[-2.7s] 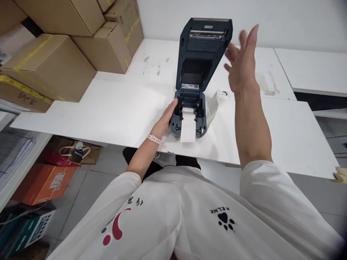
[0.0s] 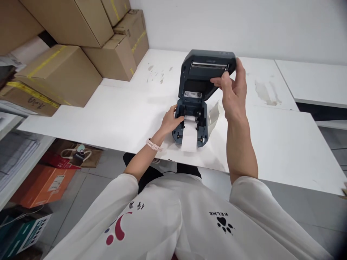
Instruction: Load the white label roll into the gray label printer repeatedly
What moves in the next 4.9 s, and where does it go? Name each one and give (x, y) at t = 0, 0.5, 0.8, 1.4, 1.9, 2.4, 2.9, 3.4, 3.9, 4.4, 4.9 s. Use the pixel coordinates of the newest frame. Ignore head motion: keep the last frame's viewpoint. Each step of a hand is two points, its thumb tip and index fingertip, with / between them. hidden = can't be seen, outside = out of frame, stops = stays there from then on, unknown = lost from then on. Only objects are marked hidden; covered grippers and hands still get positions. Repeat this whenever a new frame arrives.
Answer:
small white label roll: (190, 119) (189, 117) (202, 119) (229, 126) stops
large white label roll: (224, 106) (224, 106) (224, 106) (224, 106) (229, 106) (191, 113) stops
right hand: (225, 74)/(234, 54) (191, 115)/(185, 114) (201, 125)/(193, 117) (230, 128)/(230, 119) (224, 102)/(221, 102) (189, 121)/(188, 110) (185, 141)/(184, 129) (184, 143)/(182, 130) (184, 143)/(182, 130) (184, 144)/(183, 130) (250, 50)/(247, 42)

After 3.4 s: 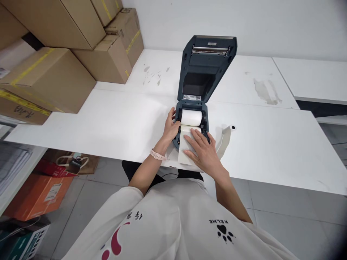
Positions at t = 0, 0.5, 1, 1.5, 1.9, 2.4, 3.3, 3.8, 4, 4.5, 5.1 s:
gray label printer: (192, 108) (192, 108) (192, 108) (192, 110) (193, 111) (194, 123) (194, 123) (193, 124) (194, 124) (196, 123) (192, 109)
left hand: (179, 122)/(174, 106) (180, 120)/(173, 108) (186, 132)/(175, 119) (187, 133)/(176, 119) (184, 134)/(176, 121) (182, 131)/(175, 121) (182, 154)/(179, 162) (174, 150)/(174, 157) (172, 140)/(172, 131) (173, 131)/(174, 120) (178, 123)/(177, 113)
right hand: (185, 150)/(183, 136) (185, 150)/(183, 136) (186, 151)/(184, 136) (254, 50)/(249, 41) (252, 76)/(226, 66) (201, 135)/(212, 121) (201, 136)/(205, 124) (195, 130)/(213, 112) (199, 132)/(213, 115) (228, 136)/(218, 120) (202, 98)/(212, 75)

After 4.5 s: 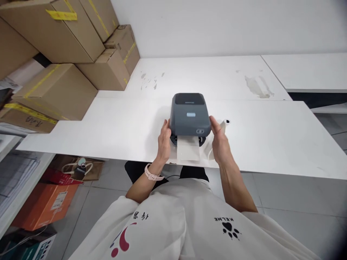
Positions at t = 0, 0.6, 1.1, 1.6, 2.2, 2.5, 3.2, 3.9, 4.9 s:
gray label printer: (190, 118) (187, 107) (188, 105) (187, 108) (188, 111) (186, 108) stops
small white label roll: (227, 123) (227, 123) (227, 123) (227, 123) (225, 124) (190, 109) (184, 121) stops
large white label roll: (186, 115) (186, 115) (186, 115) (219, 101) (215, 102) stops
left hand: (168, 126)/(170, 117) (175, 121)/(173, 112) (174, 121)/(174, 112) (174, 122)/(175, 112) (175, 122)/(173, 111) (176, 122)/(173, 112) (176, 121)/(173, 113) (178, 119)/(173, 112) (179, 118)/(173, 112)
right hand: (219, 126)/(210, 114) (193, 94)/(199, 73) (185, 125)/(179, 96) (213, 107)/(219, 87) (222, 128)/(219, 119) (190, 116)/(184, 106) (187, 139)/(182, 135) (182, 140)/(184, 139) (186, 141)/(185, 138)

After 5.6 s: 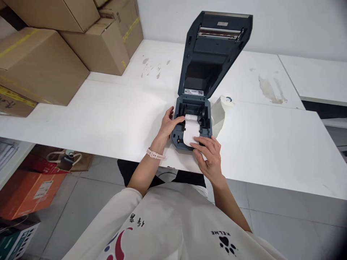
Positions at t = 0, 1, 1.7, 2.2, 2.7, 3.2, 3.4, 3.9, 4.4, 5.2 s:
gray label printer: (192, 106) (195, 111) (195, 121) (195, 121) (194, 121) (197, 120) (200, 117) (194, 104) stops
small white label roll: (191, 119) (192, 123) (192, 123) (192, 123) (192, 123) (192, 123) (192, 123) (192, 123) (190, 122) (239, 123)
left hand: (184, 117)/(175, 106) (165, 121)/(169, 119) (185, 128)/(179, 116) (181, 150)/(181, 160) (191, 154)/(181, 166) (159, 140)/(167, 149) (166, 121)/(168, 115) (183, 121)/(180, 96) (178, 120)/(178, 98) (179, 121)/(178, 98)
right hand: (195, 149)/(190, 145) (281, 46)/(229, 47) (202, 134)/(209, 119) (203, 135)/(210, 119) (197, 129)/(214, 109) (218, 138)/(217, 123) (233, 130)/(228, 111) (208, 87)/(209, 73) (195, 125)/(186, 120) (238, 116)/(239, 99)

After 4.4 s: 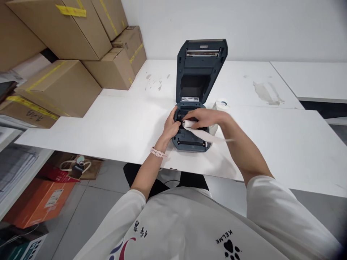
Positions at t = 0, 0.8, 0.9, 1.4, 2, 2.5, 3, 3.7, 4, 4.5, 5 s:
small white label roll: (189, 124) (237, 124) stops
large white label roll: (222, 105) (222, 105) (224, 105) (204, 104) (188, 119) (186, 118) (190, 119) stops
left hand: (179, 124)/(178, 105) (179, 125)/(178, 106) (179, 125)/(175, 105) (179, 124)/(176, 107) (180, 124)/(177, 107) (180, 124)/(177, 107) (182, 124)/(176, 107) (182, 123)/(177, 107) (182, 123)/(177, 107) (183, 126)/(173, 115) (186, 143)/(174, 128)
right hand: (194, 128)/(185, 124) (234, 118)/(234, 103) (224, 116)/(224, 101) (204, 114)/(197, 104) (182, 120)/(179, 105) (195, 122)/(201, 126) (192, 146)/(187, 135) (186, 148)/(186, 135) (186, 148)/(187, 135) (187, 150)/(187, 134) (241, 60)/(240, 52)

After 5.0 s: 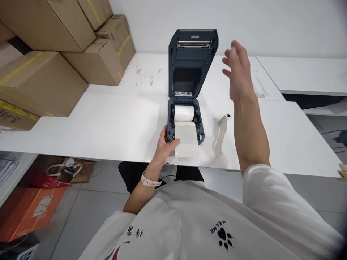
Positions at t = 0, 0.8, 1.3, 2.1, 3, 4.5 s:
gray label printer: (184, 105) (187, 116) (187, 117) hidden (187, 118) (184, 102)
right hand: (231, 52)/(229, 44) (198, 125)/(203, 110) (195, 129)/(196, 119) unknown

